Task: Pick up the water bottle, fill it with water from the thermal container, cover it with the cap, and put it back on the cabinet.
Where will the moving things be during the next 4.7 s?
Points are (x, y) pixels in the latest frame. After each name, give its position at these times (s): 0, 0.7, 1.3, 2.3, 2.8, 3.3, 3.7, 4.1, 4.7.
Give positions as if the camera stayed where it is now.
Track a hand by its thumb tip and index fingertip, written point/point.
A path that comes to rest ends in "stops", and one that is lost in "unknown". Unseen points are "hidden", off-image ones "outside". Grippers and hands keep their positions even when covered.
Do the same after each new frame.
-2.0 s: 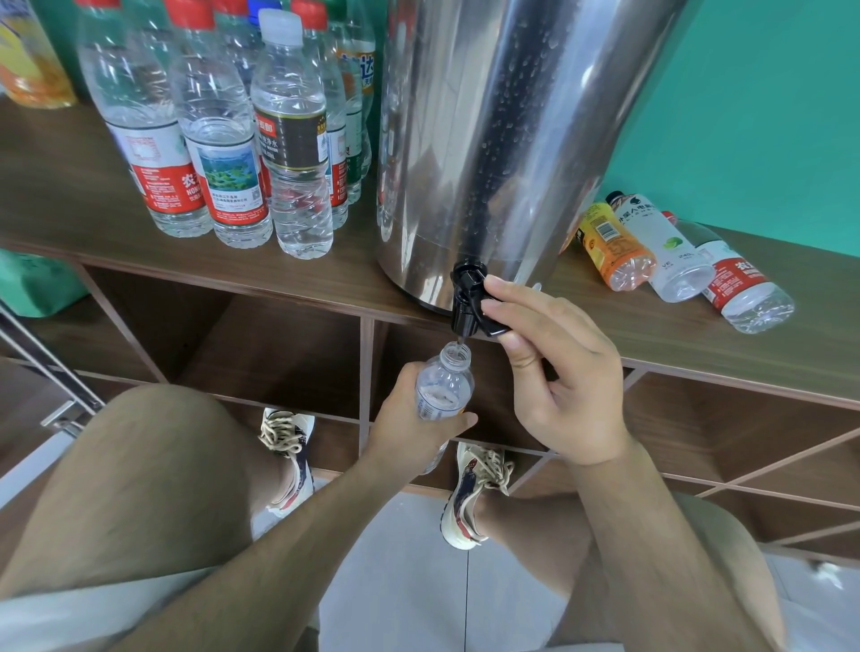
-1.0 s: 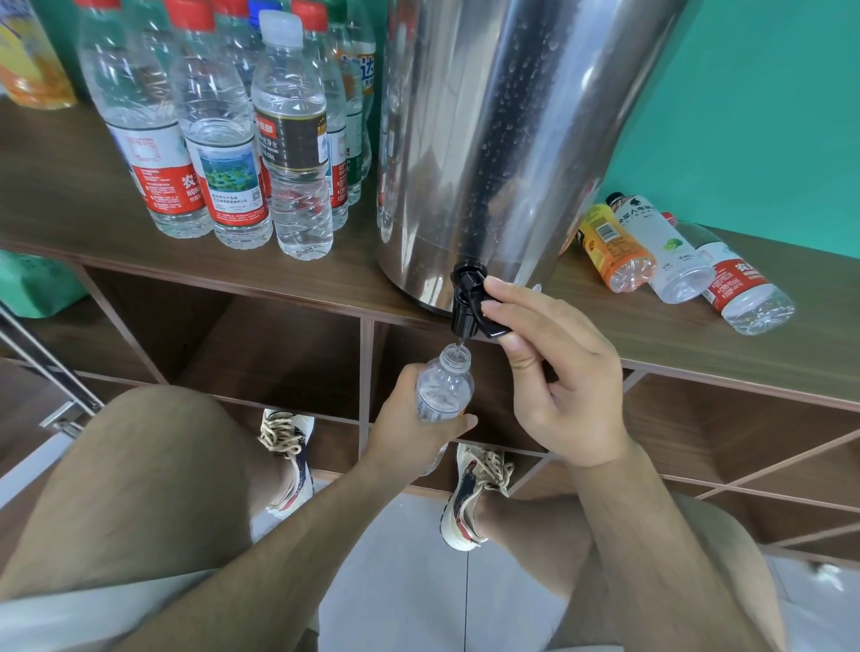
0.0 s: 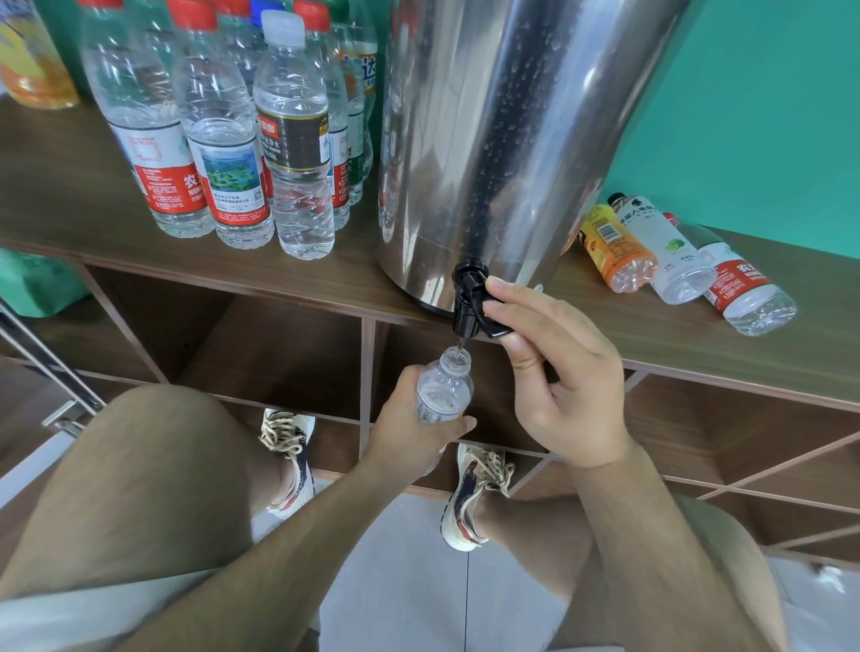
black tap lever: (489, 312) (489, 312) (488, 313) (489, 314) (489, 313) (490, 312) (489, 312) (489, 312) (480, 268)
right hand: (515, 325)/(495, 302) (518, 325)/(496, 301) (517, 324)/(495, 301) (516, 323)/(495, 302) (517, 323)/(496, 301) (525, 321)/(497, 300) (529, 321)/(498, 301) (530, 317)/(498, 301) (516, 263)/(491, 254)

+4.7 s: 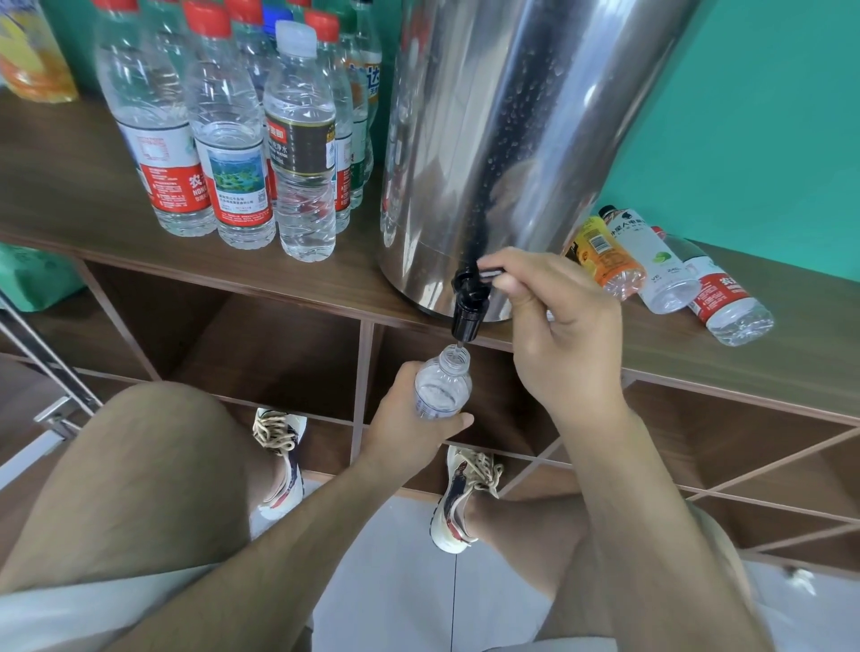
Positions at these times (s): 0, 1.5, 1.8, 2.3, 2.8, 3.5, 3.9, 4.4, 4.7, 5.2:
clear water bottle with blue label: (441, 391) (464, 417) (471, 426) (480, 442) (537, 446) (674, 259) (619, 230) (615, 210) stops
white bottle cap: hidden (530, 385) (514, 382) (520, 392) (609, 307) (760, 165) (669, 139) (668, 128) stops
bottle with orange and yellow label: (605, 257) (605, 257) (605, 257) (605, 257) (605, 257) (605, 257) (605, 257) (605, 257) (605, 257) (638, 272)
left hand: (470, 413)/(438, 367) (498, 449)/(471, 393) (505, 457)/(482, 401) (515, 474)/(502, 418) (588, 480)/(578, 407) (731, 268)/(692, 216) (632, 326)/(634, 255) (623, 307)/(606, 238) (605, 325)/(605, 256) (604, 330)/(613, 270)
right hand: (515, 272)/(491, 262) (507, 384)/(528, 375) (504, 387)/(507, 369) (487, 375)/(517, 381) (590, 349)/(651, 394) (702, 168)/(764, 181) (635, 180)/(655, 129) (629, 206)/(683, 109) (629, 273)/(638, 250) (631, 307)/(667, 280)

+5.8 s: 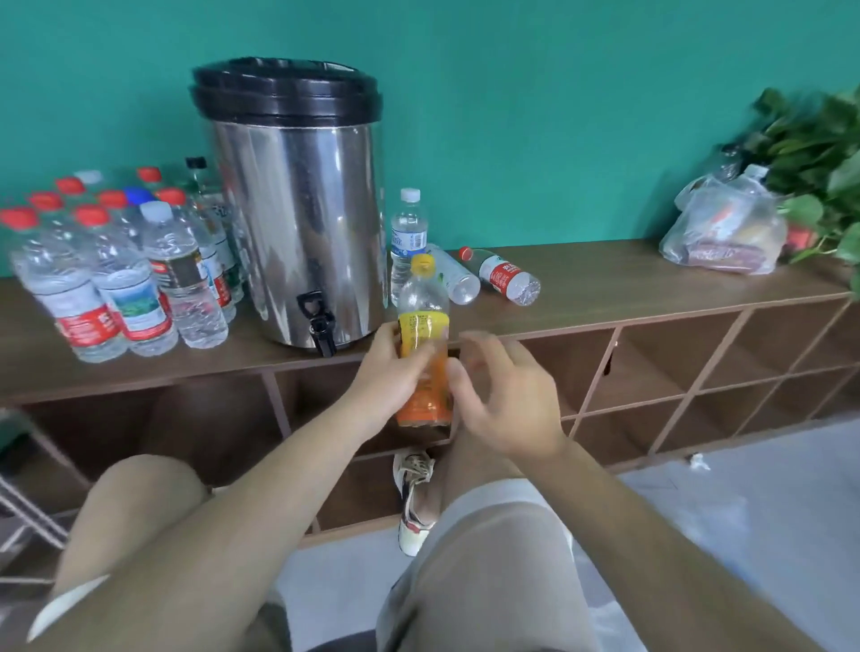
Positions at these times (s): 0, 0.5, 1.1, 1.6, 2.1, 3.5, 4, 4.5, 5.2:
bottle with orange and yellow label: (423, 350) (331, 390) (295, 435) (321, 429) (333, 422) (332, 407) stops
yellow bottle cap: (423, 265) hidden hidden (360, 358) (396, 320) hidden hidden hidden (364, 320)
black tap lever: (312, 305) (312, 305) (312, 305) (312, 305) (312, 305) (308, 320) (322, 334) stops
left hand: (446, 336)/(423, 329) (341, 420)/(314, 384) (327, 452)/(329, 422) (347, 441)/(345, 415) (363, 424)/(346, 396) (360, 417)/(331, 385) stops
right hand: (450, 359)/(462, 336) (359, 313)/(383, 351) (338, 338)/(358, 352) (338, 343)/(365, 352) (386, 327)/(384, 319) (324, 314)/(317, 319) (318, 344)/(330, 329) (345, 354)/(337, 329) (358, 367)/(334, 334)

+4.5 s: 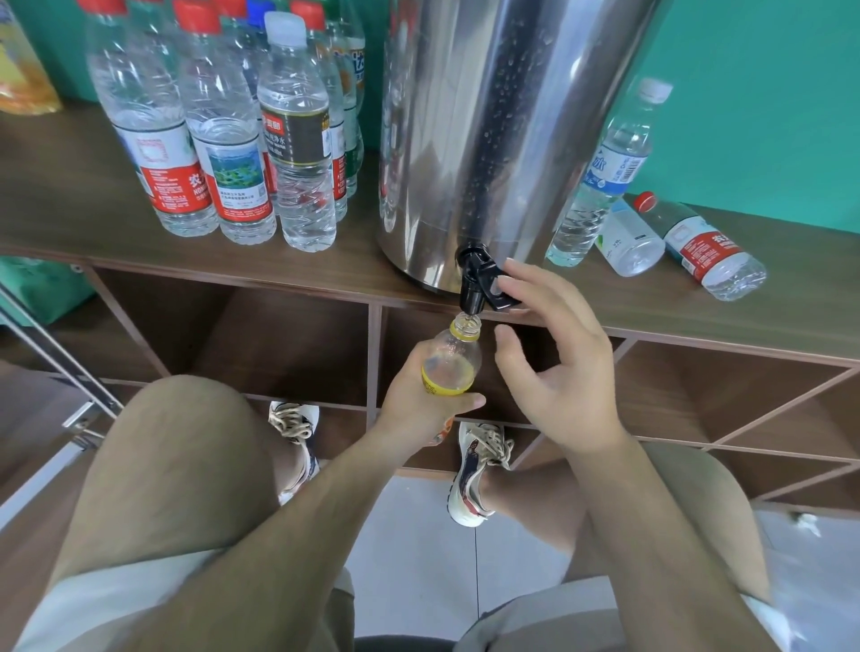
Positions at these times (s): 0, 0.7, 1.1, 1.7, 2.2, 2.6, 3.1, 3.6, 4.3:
right hand: (508, 323)/(508, 284) (518, 345)/(506, 292) (514, 346)/(502, 292) (501, 340)/(503, 292) (508, 347)/(504, 293) stops

